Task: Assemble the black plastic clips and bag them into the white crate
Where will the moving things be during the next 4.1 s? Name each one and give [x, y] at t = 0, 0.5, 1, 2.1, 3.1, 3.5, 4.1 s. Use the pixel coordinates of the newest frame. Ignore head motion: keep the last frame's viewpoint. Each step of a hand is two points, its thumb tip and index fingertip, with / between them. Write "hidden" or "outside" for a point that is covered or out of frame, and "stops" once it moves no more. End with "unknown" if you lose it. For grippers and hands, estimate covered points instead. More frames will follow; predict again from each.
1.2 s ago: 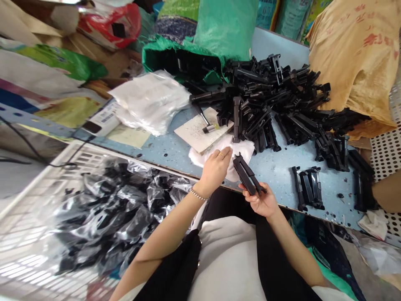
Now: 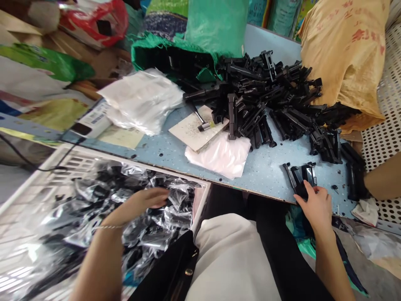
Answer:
black plastic clip: [294, 180] [284, 172] [257, 172] [177, 209] hidden hidden hidden
black plastic clip: [310, 175] [310, 175] [310, 175] [310, 175] [292, 176] [255, 172] [244, 163]
small clear plastic bag: hidden [234, 158] [234, 159] [188, 206] hidden hidden hidden
left hand: [174, 195]/[175, 193] [233, 158]/[234, 163] [233, 156]/[232, 160] [179, 227]/[188, 223] [236, 157]/[236, 161] [233, 157]/[233, 162] [239, 182]/[256, 171]
right hand: [298, 192]/[305, 182] [284, 190]/[282, 181] [262, 176]/[249, 181] [263, 202]/[255, 191] [299, 183]/[301, 173] [264, 179]/[252, 185] [247, 174]/[243, 172]

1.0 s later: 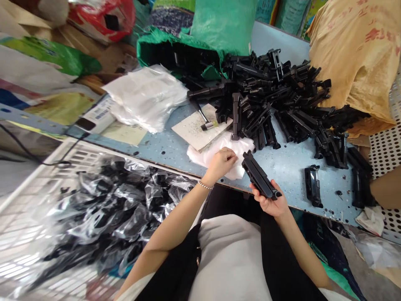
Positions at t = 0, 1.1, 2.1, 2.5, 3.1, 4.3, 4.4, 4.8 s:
black plastic clip: [260, 176] [180, 215] hidden hidden hidden hidden hidden hidden
black plastic clip: [313, 186] [313, 186] [295, 180] [258, 176] [247, 166] hidden hidden hidden
black plastic clip: hidden hidden hidden hidden hidden [269, 130] [272, 130] [278, 178]
small clear plastic bag: [237, 161] [189, 209] hidden hidden hidden hidden hidden hidden
left hand: [235, 157]/[235, 162] [179, 230]/[188, 226] [238, 159]/[239, 163] [236, 159]/[235, 163] [241, 185]/[259, 175] [207, 202]/[209, 202] [221, 206]/[231, 202] [281, 175]/[284, 167]
right hand: [265, 179]/[251, 183] [266, 207]/[258, 195] [302, 188]/[304, 177] [266, 183]/[254, 188] [249, 177]/[246, 175] [270, 133]/[275, 131] [274, 130]/[272, 132] [285, 182]/[275, 186]

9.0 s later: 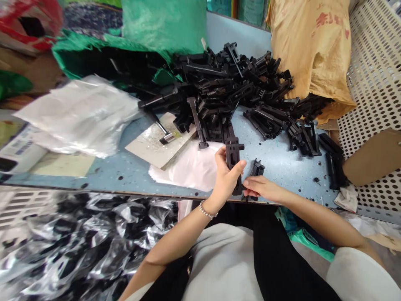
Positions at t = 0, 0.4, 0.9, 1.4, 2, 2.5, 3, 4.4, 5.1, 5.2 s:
black plastic clip: [234, 163] [256, 180] [280, 174] stops
black plastic clip: hidden [269, 113] [250, 168] [240, 174] [246, 179] [266, 174] stops
black plastic clip: hidden hidden hidden hidden [271, 121] [249, 172] [234, 174] [255, 172] stops
black plastic clip: hidden hidden hidden hidden [257, 125] [257, 125] [257, 125] [253, 188] [227, 174] [231, 172]
right hand: [244, 177]/[245, 191] [272, 115]/[275, 113] [269, 169]/[263, 167] [243, 203]/[248, 196] [274, 119]/[276, 123] [271, 167]/[265, 162] [246, 193]/[246, 188] [255, 172]/[258, 165] [256, 187]/[254, 181] [267, 181]/[269, 169]

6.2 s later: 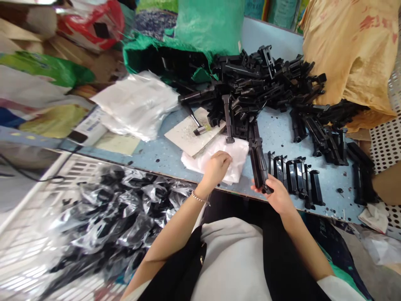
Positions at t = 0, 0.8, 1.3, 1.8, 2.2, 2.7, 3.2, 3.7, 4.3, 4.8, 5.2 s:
black plastic clip: [291, 176] [291, 176] [291, 176] [291, 176] [291, 176] [291, 176] [291, 176] [291, 176] [271, 176] [263, 175] [258, 176]
black plastic clip: [277, 170] [277, 170] [277, 170] [277, 170] [270, 169] [272, 170] [251, 176] [227, 174] hidden hidden hidden
black plastic clip: [259, 165] [246, 175] [247, 183] [196, 193] hidden hidden hidden hidden hidden hidden hidden
small clear plastic bag: [232, 162] [230, 158] [234, 163] [195, 186] hidden hidden hidden hidden hidden hidden hidden
small clear plastic bag: hidden hidden hidden hidden hidden [233, 160] [231, 158] [227, 169] hidden hidden hidden
left hand: [230, 159]/[232, 164] [223, 163]/[231, 148] [226, 196]/[240, 185] [204, 222]/[214, 209] unknown
right hand: [264, 179]/[257, 178] [261, 179]/[245, 183] [256, 186]/[242, 194] [234, 222]/[227, 193] [267, 183]/[273, 166] [273, 186]/[271, 175] [259, 180]/[246, 183] [242, 222]/[235, 191] [275, 189]/[280, 175] [271, 179]/[259, 185] [264, 176]/[250, 182]

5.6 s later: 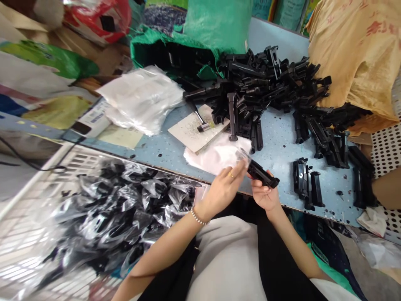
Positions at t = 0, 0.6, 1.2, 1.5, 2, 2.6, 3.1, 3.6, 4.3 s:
black plastic clip: [315, 189] [315, 189] [315, 189] [315, 189] [315, 189] [315, 189] [315, 189] [311, 185] [266, 177]
black plastic clip: [301, 179] [301, 179] [302, 174] [278, 184] [272, 174] [253, 174] [224, 191] hidden hidden
black plastic clip: [258, 171] [250, 182] hidden hidden hidden hidden hidden hidden hidden
small clear plastic bag: [241, 159] [246, 167] hidden hidden hidden hidden hidden hidden hidden
small clear plastic bag: hidden hidden hidden hidden [235, 161] [242, 162] [225, 187] hidden hidden
left hand: [235, 178]/[248, 164] [234, 195]/[248, 185] [184, 217]/[190, 212] [231, 178]/[233, 174] [234, 163]/[231, 167] [238, 183]/[254, 169] [219, 227]/[234, 223] [198, 206]/[193, 214] [235, 159]/[233, 164]
right hand: [265, 170]/[249, 177] [256, 181]/[245, 186] [291, 183]/[299, 173] [292, 179]/[278, 168] [277, 186]/[271, 181] [259, 175]/[251, 184] [246, 230]/[237, 204] [303, 190]/[317, 181] [275, 184]/[266, 186]

